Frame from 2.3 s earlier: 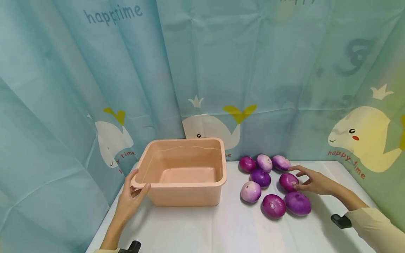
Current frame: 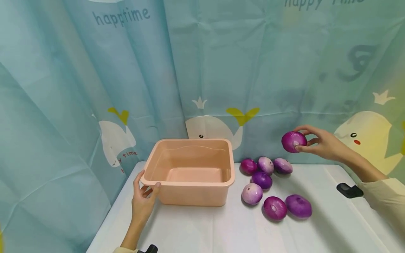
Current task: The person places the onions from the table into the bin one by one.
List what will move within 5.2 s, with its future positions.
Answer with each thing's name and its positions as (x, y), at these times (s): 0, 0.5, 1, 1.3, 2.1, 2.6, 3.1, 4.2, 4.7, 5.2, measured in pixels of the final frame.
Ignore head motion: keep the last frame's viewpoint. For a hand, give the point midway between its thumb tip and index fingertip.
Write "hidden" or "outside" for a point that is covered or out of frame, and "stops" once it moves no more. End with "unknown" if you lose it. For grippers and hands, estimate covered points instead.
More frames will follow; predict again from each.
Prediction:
magenta onion: (294, 142) (278, 137) (241, 134) (218, 138) (198, 146) (199, 174) stops
right hand: (297, 142) (279, 136) (240, 133) (218, 137) (196, 145) (197, 144) (218, 140) (278, 159) (279, 166) (280, 168)

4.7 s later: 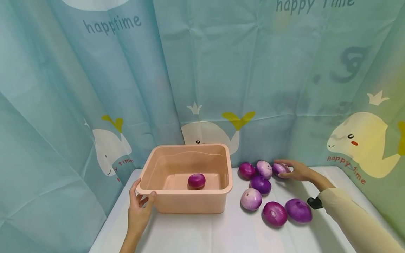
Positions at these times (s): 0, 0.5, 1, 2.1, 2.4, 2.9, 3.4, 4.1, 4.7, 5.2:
pale purple and white onion: (281, 170) (282, 171) (282, 169) (286, 144) (274, 142) (223, 143) (189, 152) (180, 188) stops
right hand: (278, 170) (279, 172) (279, 170) (283, 142) (272, 141) (222, 143) (189, 154) (181, 155) (203, 150) (248, 160)

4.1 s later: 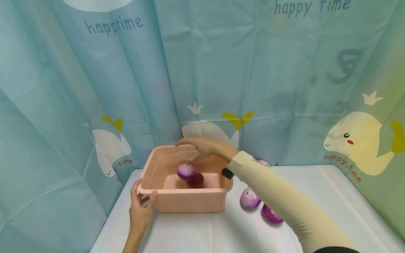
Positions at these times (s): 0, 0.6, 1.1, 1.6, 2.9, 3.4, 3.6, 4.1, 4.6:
large purple onion: (297, 208) (297, 208) (297, 208) (297, 208) (297, 207) (298, 207) (297, 203) (297, 174) (291, 150)
right hand: (182, 155) (203, 150) (247, 159) (281, 178) (297, 208) (297, 207) (297, 204) (297, 176) (291, 153)

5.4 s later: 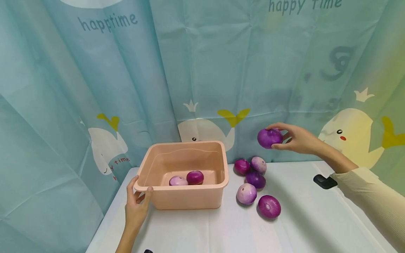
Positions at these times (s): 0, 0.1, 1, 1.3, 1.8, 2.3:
large purple onion: (270, 138) (264, 136) (199, 145) (191, 148) (188, 152) (169, 177)
right hand: (269, 140) (264, 138) (196, 147) (188, 151) (186, 154) (189, 150)

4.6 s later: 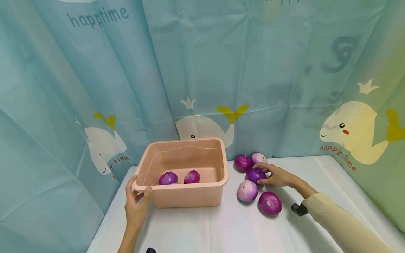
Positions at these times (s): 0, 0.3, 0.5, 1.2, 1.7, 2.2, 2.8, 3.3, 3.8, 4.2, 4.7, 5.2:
dark violet onion with a pale end: (256, 176) (255, 176) (256, 176) (261, 162) (260, 141) (258, 139) (229, 139) (199, 147) (187, 153) (189, 168) (182, 171) (182, 171)
right hand: (256, 176) (256, 176) (256, 177) (260, 164) (260, 142) (257, 140) (227, 141) (196, 150) (183, 156) (181, 153) (185, 150) (211, 150)

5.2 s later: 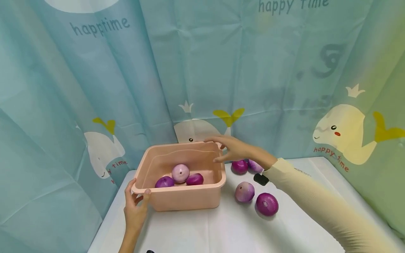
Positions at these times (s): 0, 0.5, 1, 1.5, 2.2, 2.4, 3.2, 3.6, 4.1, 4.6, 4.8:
large magenta onion: (267, 204) (267, 204) (267, 204) (267, 204) (268, 202) (268, 202) (269, 186) (267, 163) (264, 139) (261, 136) (255, 134)
right hand: (209, 152) (240, 162) (257, 175) (264, 195) (264, 201) (265, 201) (266, 186) (263, 163) (262, 138) (258, 136) (253, 134)

